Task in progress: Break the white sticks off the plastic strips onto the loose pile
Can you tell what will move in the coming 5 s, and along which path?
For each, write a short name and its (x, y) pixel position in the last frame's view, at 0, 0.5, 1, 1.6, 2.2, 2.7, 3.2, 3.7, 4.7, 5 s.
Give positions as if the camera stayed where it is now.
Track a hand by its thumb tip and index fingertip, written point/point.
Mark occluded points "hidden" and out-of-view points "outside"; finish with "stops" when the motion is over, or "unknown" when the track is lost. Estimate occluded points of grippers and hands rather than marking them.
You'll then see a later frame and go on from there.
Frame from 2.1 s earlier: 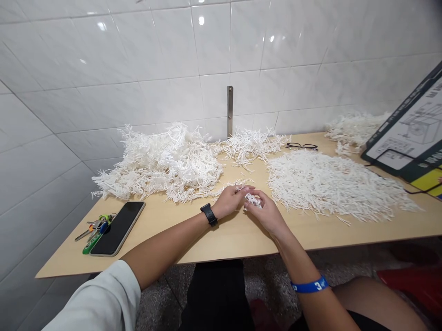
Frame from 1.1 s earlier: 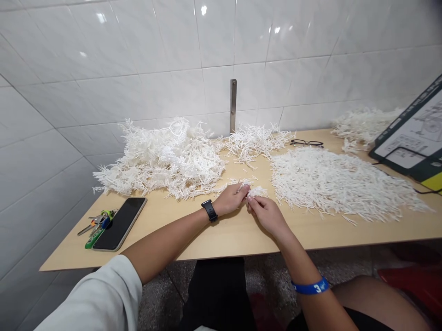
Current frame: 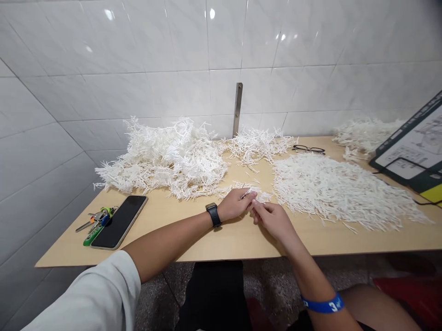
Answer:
white branched plastic strip bunch: (258, 196) (245, 181) (258, 197) (251, 187) (254, 197) (252, 191) (253, 204) (253, 213) (255, 208) (251, 214)
left hand: (257, 192)/(249, 208) (243, 178)/(240, 193) (257, 192)/(249, 206) (248, 180)/(243, 195) (256, 192)/(245, 204) (254, 186)/(243, 198) (260, 207)/(252, 210) (264, 217)/(251, 219) (263, 213)/(250, 215) (260, 214)/(247, 216)
right hand: (254, 201)/(254, 219) (246, 225)/(249, 243) (265, 198)/(267, 215) (252, 222)/(247, 237) (259, 201)/(264, 217) (273, 219)/(264, 222) (256, 199)/(261, 210) (258, 220)/(272, 234) (280, 194)/(288, 211) (258, 228)/(273, 247)

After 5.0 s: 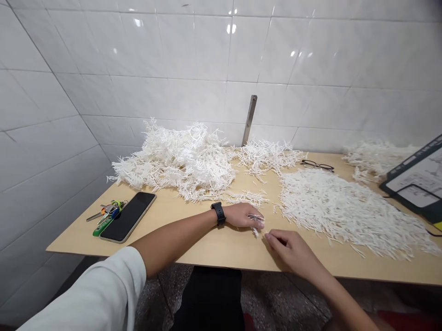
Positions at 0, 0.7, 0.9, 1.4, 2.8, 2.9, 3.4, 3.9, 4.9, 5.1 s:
white branched plastic strip bunch: (257, 223) (263, 218) (264, 215) (263, 220) (255, 208) (255, 211) (267, 216) (266, 226) (251, 199) (253, 202)
left hand: (267, 225)/(252, 226) (260, 227)/(270, 216) (261, 220)/(272, 213) (266, 220)/(265, 214) (264, 203)/(257, 206) (266, 206)/(258, 208) (268, 217)/(265, 219) (269, 227)/(262, 226) (260, 195)/(252, 200) (263, 197)/(254, 202)
right hand: (264, 239)/(277, 260) (279, 214)/(281, 225) (267, 213)/(270, 227) (269, 217)/(268, 218) (285, 223)/(276, 221) (302, 218)/(295, 204) (265, 213)/(267, 223) (311, 195)/(306, 204) (247, 239)/(256, 260) (280, 222)/(271, 223)

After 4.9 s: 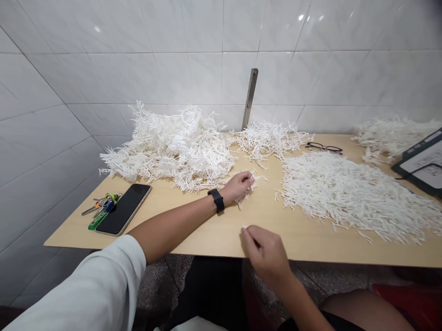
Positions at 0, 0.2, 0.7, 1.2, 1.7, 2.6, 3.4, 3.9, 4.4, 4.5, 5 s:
white branched plastic strip bunch: (250, 187) (252, 189) (252, 199) (247, 191) (262, 197) (259, 204) (266, 204) (258, 217) (258, 217) (259, 216) (257, 213)
left hand: (260, 182)/(251, 187) (263, 184)/(254, 189) (267, 193)/(257, 198) (259, 180)/(254, 185) (262, 193)/(264, 195) (254, 193)/(254, 188) (254, 190)/(260, 181) (253, 198)/(267, 189) (262, 197)/(262, 193) (263, 196)/(260, 196) (266, 189)/(258, 193)
right hand: (245, 229)/(255, 249) (280, 209)/(271, 210) (257, 202)/(261, 215) (291, 207)/(284, 196) (259, 198)/(258, 201) (281, 193)/(269, 191) (306, 202)/(298, 195) (263, 202)/(263, 209) (267, 203)/(262, 208) (265, 203)/(262, 204) (267, 203)/(268, 208)

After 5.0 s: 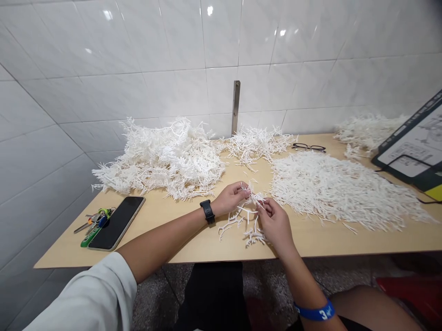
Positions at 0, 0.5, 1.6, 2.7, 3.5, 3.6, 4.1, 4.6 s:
white branched plastic strip bunch: (248, 215) (250, 216) (246, 212) (242, 218) (239, 213) stops
left hand: (254, 191)/(248, 196) (250, 194)/(251, 199) (259, 203)/(252, 205) (258, 201)/(255, 208) (254, 197)/(251, 202) (253, 198)/(251, 203) (254, 197)/(239, 202) (253, 200)/(243, 204)
right hand: (257, 204)/(259, 210) (263, 204)/(264, 206) (253, 208)/(252, 217) (251, 208)/(253, 219) (298, 200)/(295, 185) (286, 198)/(284, 185) (252, 206)/(257, 220) (262, 226)/(277, 246)

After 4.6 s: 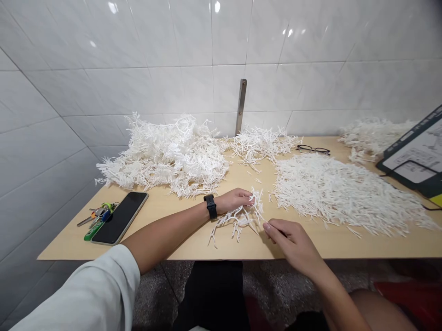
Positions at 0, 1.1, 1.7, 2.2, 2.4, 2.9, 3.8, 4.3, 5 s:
white branched plastic strip bunch: (243, 215) (239, 217) (240, 220) (242, 221) (243, 223) (244, 227) (237, 219) (238, 230) (246, 220)
left hand: (258, 201)/(246, 204) (261, 203)/(252, 210) (262, 202)/(255, 213) (262, 208)/(252, 217) (262, 210)/(250, 218) (263, 217)/(251, 221) (258, 206)/(248, 212) (262, 225)/(252, 229) (260, 201)/(264, 204)
right hand: (267, 226)/(281, 248) (291, 219)/(287, 228) (262, 202)/(257, 203) (260, 209)/(261, 221) (263, 211)/(271, 222) (258, 215)/(273, 223) (271, 195)/(264, 191) (255, 219)/(270, 231) (298, 196)/(284, 178)

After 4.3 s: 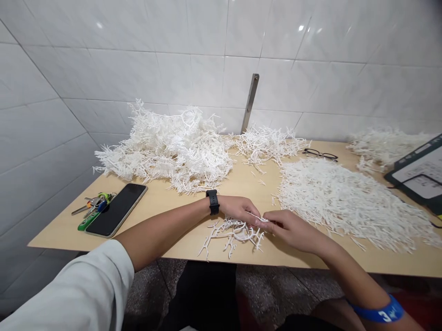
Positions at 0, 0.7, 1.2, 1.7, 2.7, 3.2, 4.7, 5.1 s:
white branched plastic strip bunch: (238, 233) (248, 222) (249, 211) (240, 180) (264, 181) (252, 188) (250, 178) (255, 178)
left hand: (265, 230)/(253, 232) (264, 205)/(267, 207) (258, 192)/(260, 189) (239, 163)/(237, 170) (236, 172)/(229, 153) (255, 192)/(254, 188) (243, 179)/(240, 186) (253, 180)/(247, 185)
right hand: (257, 222)/(271, 236) (303, 201)/(290, 181) (284, 206)/(263, 200) (245, 188)/(252, 177) (273, 179)/(270, 179) (258, 184)/(253, 184) (241, 212)/(252, 229) (304, 203)/(299, 184)

